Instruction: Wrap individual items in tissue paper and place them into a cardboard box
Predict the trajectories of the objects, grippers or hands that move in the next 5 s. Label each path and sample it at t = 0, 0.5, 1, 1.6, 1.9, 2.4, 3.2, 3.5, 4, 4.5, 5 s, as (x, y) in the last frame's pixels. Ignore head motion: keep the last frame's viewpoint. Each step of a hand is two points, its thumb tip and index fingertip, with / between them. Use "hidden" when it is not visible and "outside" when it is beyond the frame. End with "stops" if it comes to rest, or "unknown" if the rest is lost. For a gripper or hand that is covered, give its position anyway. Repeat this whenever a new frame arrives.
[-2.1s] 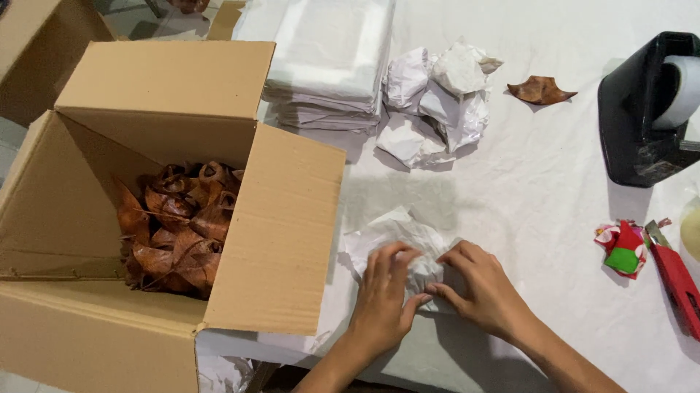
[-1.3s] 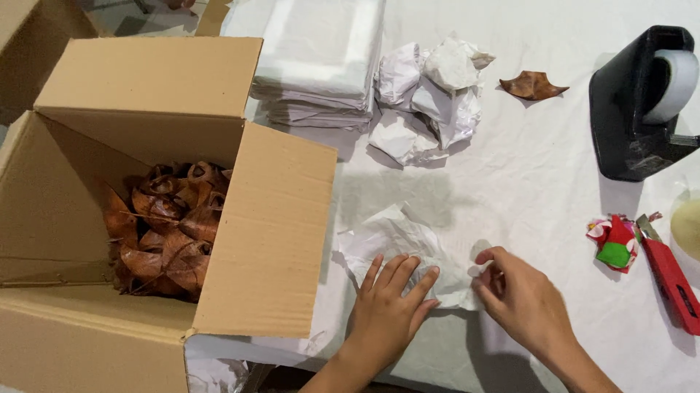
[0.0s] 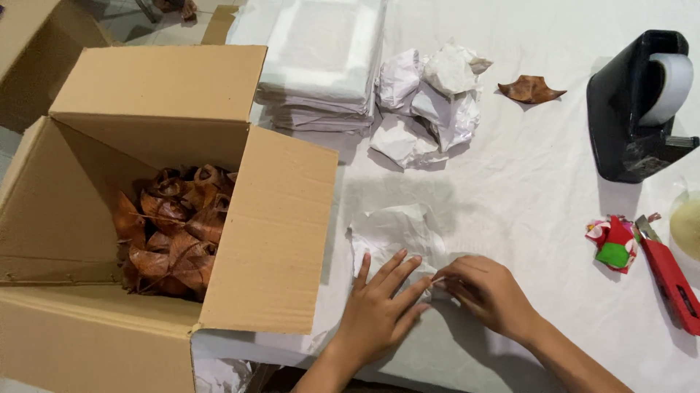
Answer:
white tissue paper wrapping an item: (399, 251) (406, 250) (412, 270) (415, 273) (418, 283) (421, 286) (435, 268) (437, 267) (422, 285) (426, 282) (420, 279)
left hand: (427, 307)/(433, 280) (403, 303)/(424, 287) (402, 303)/(421, 293) (406, 301)/(414, 293) (400, 303)/(414, 297) (399, 304)/(413, 293) (388, 306)/(412, 289) (386, 309)/(413, 292) (383, 314)/(412, 290) (392, 298)/(392, 266) (386, 299)/(388, 272)
right hand: (440, 284)/(437, 281) (442, 256)/(447, 225) (413, 237)/(419, 229) (412, 268)/(403, 223) (391, 270)/(384, 229) (406, 252)/(409, 259) (461, 263)/(470, 263) (448, 239)/(458, 208) (426, 285)/(414, 269) (421, 298)/(407, 288) (406, 319)/(393, 303)

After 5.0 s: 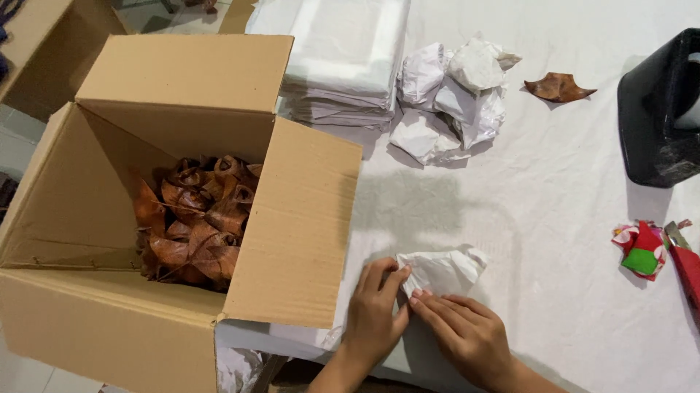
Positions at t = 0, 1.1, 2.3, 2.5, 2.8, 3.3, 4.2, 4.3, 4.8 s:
white tissue paper wrapping an item: (441, 277) (443, 268) (431, 284) (442, 284) (459, 288) (433, 291) (418, 291) (420, 290) (432, 283)
left hand: (404, 296)/(408, 269) (413, 293)/(425, 271) (386, 281)/(388, 278) (396, 289)/(395, 282) (417, 305)/(412, 288) (418, 308)/(414, 292) (418, 299)/(417, 284) (418, 298)/(418, 285) (409, 293)/(427, 287)
right hand: (426, 316)/(413, 300) (449, 301)/(433, 289) (482, 306)/(504, 251) (446, 317)/(446, 281) (439, 297)/(436, 270) (430, 302)/(436, 252) (417, 321)/(421, 267) (430, 323)/(423, 275) (425, 334)/(417, 291)

